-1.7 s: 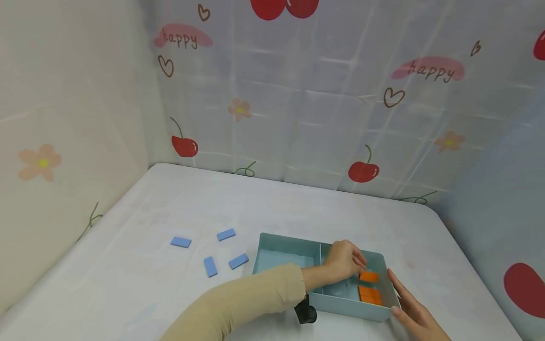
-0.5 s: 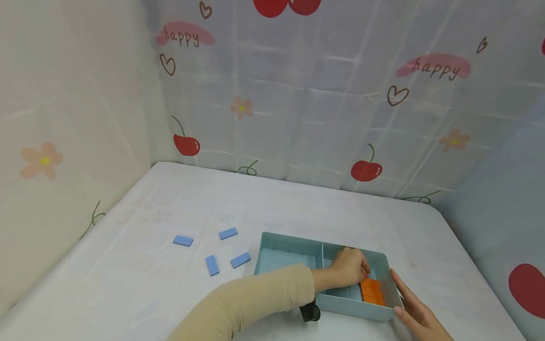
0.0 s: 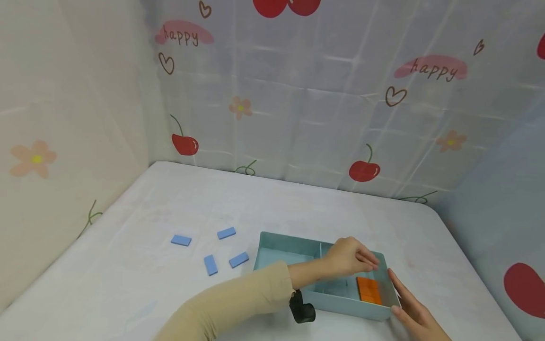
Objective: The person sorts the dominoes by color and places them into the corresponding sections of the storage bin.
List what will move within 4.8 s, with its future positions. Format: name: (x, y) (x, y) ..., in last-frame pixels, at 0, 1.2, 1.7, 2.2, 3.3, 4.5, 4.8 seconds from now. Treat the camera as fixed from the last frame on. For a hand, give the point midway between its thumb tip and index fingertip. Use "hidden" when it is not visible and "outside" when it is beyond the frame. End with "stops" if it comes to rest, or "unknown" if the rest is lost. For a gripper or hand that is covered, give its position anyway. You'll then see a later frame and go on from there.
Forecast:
blue domino: (210, 265) (210, 265) (213, 265) (211, 270) (222, 268) (307, 286) (307, 288)
left hand: (377, 268) (217, 260) (214, 261) (211, 266) (220, 262) (307, 280) (308, 285)

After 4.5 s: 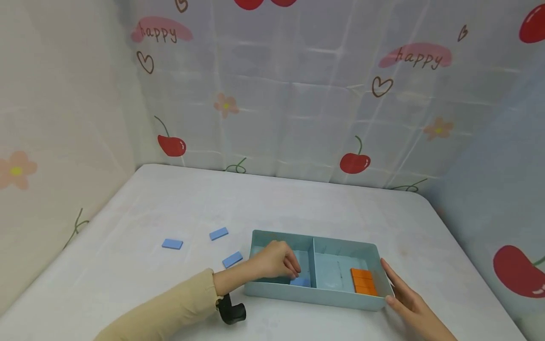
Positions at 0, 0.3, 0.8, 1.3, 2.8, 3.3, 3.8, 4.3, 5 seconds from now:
blue domino: (219, 234) (219, 234) (219, 234) (219, 234) (218, 232) (219, 236) (222, 237) (258, 237) (297, 268)
left hand: (300, 276) (301, 281) (301, 286) (303, 282) (220, 231) (220, 232) (221, 235) (256, 234) (297, 262)

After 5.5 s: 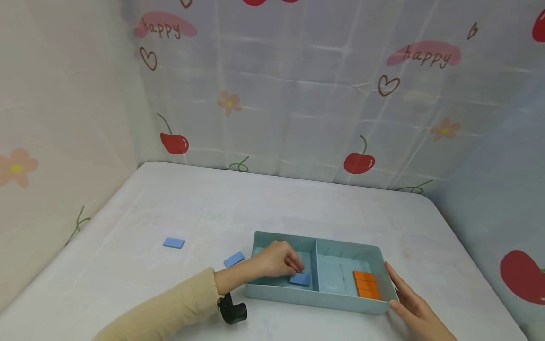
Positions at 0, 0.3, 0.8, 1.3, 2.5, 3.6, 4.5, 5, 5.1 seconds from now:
blue domino: (233, 260) (233, 260) (233, 260) (233, 260) (233, 260) (231, 259) (249, 241) (293, 256) (298, 261)
left hand: (302, 272) (304, 274) (306, 279) (307, 278) (237, 255) (230, 255) (246, 237) (291, 252) (295, 255)

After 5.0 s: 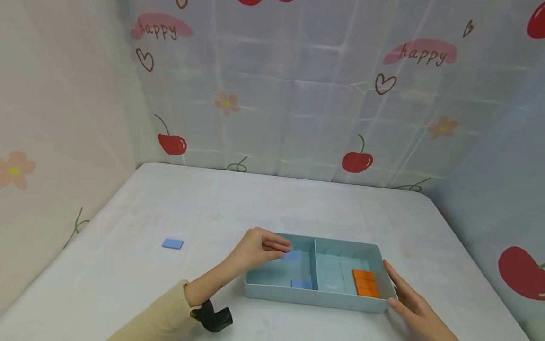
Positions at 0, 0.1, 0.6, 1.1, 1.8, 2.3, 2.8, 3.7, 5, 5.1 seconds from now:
blue domino: (291, 256) (296, 261) (301, 270) (301, 275) stops
blue domino: (173, 243) (173, 243) (173, 243) (173, 243) (173, 243) (173, 243) (173, 243) (171, 247) (243, 231) (256, 232)
left hand: (289, 251) (294, 254) (302, 263) (304, 268) (305, 262) (260, 235) (190, 231) (171, 238) (237, 227) (251, 228)

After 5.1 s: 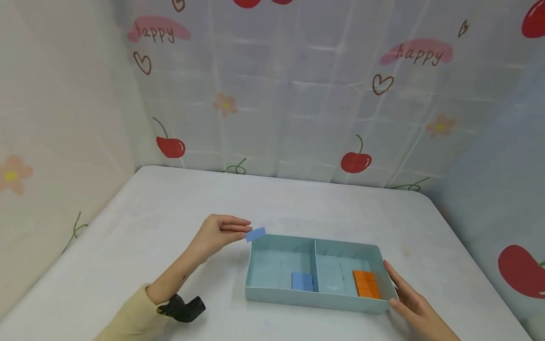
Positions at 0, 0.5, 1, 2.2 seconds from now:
blue domino: (255, 234) (297, 256) (300, 265) (300, 270)
left hand: (250, 230) (294, 248) (301, 255) (304, 264)

